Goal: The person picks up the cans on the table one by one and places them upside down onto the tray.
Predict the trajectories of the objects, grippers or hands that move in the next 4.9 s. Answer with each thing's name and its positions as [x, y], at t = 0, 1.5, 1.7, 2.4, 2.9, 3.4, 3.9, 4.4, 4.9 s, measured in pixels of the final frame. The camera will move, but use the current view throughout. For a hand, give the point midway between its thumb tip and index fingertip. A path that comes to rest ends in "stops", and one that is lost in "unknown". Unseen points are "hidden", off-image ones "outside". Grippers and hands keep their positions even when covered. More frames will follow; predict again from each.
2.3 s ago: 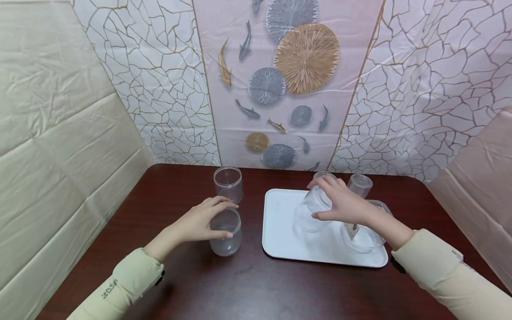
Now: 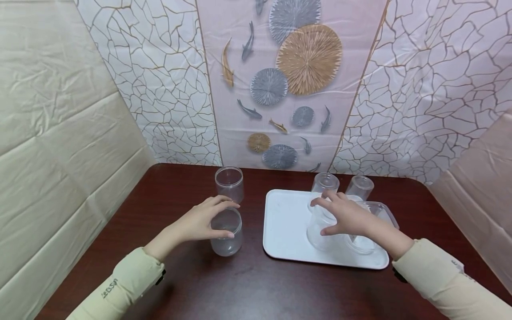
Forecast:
frosted clear plastic can: [226, 232] [226, 232] [226, 232] [226, 232] [226, 232] [226, 231] [230, 227] [242, 216] [250, 193]
left hand: [242, 220] [244, 224] [245, 225] [249, 226] [248, 231] [245, 232] [246, 224] [252, 211] [256, 187]
right hand: [320, 219] [322, 197] [322, 196] [321, 196] [321, 197] [321, 197] [322, 195] [323, 188] [321, 179]

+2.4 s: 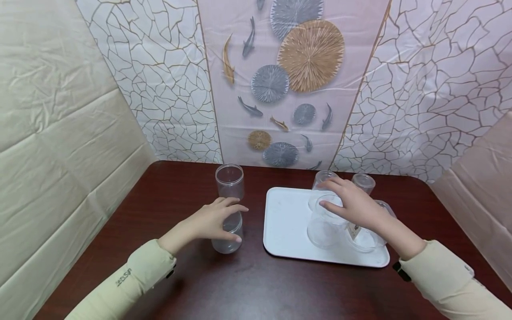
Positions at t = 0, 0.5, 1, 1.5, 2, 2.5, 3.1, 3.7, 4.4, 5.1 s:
frosted clear plastic can: [226, 229] [226, 229] [226, 229] [231, 225] [243, 215] [251, 192] [267, 177] [278, 173] [294, 175] [295, 178]
left hand: [249, 224] [248, 229] [245, 230] [246, 222] [253, 209] [257, 185] [267, 170] [276, 164] [291, 167] [293, 175]
right hand: [323, 194] [322, 196] [322, 195] [323, 193] [324, 186] [322, 178] [322, 167] [318, 161] [318, 153] [311, 160]

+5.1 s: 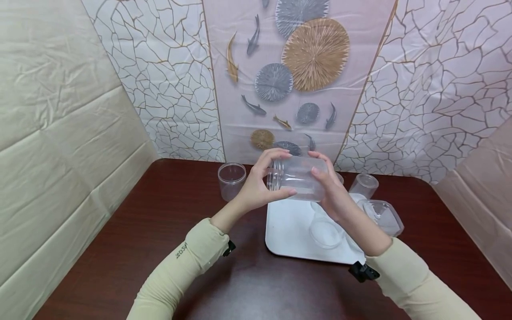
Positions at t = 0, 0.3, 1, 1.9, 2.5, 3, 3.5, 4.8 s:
frosted clear plastic can: [299, 178] [299, 178] [300, 179] [307, 181] [308, 182] [308, 183] [303, 183] [288, 190]
left hand: [297, 174] [297, 175] [291, 178] [277, 173] [262, 168] [254, 166] [247, 168] [232, 183]
right hand: [315, 159] [316, 162] [317, 165] [323, 166] [324, 166] [323, 166] [315, 167] [284, 180]

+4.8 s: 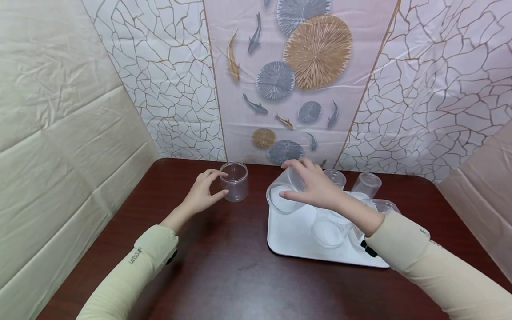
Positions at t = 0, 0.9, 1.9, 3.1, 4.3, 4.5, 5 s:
frosted clear plastic can: [290, 189] [294, 176] [296, 187] [291, 188] stops
left hand: [233, 183] [222, 195] [219, 203] [221, 207] unknown

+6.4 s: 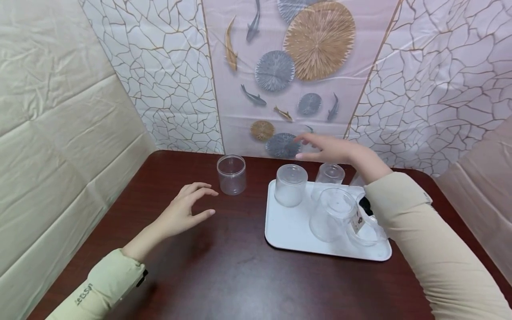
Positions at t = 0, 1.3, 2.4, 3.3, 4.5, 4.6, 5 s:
tall clear plastic can: [232, 174] [232, 174] [232, 174] [233, 175] [235, 162] [236, 160] [245, 155]
left hand: [222, 203] [236, 179] [256, 158] [252, 162] [247, 156] [247, 153] [252, 150]
right hand: [300, 150] [332, 155] [341, 169] [337, 168] [342, 161] [345, 159] [352, 153]

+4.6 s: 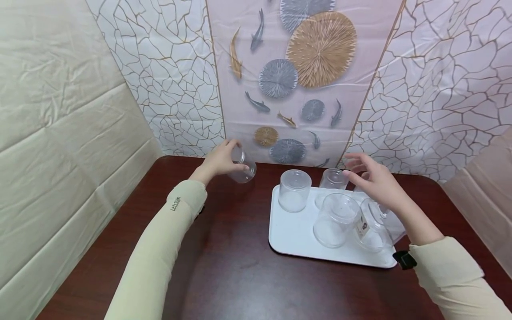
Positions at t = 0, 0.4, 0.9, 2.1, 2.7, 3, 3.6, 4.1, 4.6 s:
tall clear plastic can: [240, 164] [248, 160] [271, 158] [301, 157] [309, 164] [316, 169] [318, 172] [316, 178] [313, 184]
left hand: [251, 158] [256, 155] [273, 153] [291, 149] [297, 158] [304, 165] [306, 170] [302, 173] [288, 174]
right hand: [348, 164] [355, 158] [356, 157] [349, 148] [341, 147] [342, 151] [338, 157] [333, 164] [331, 169]

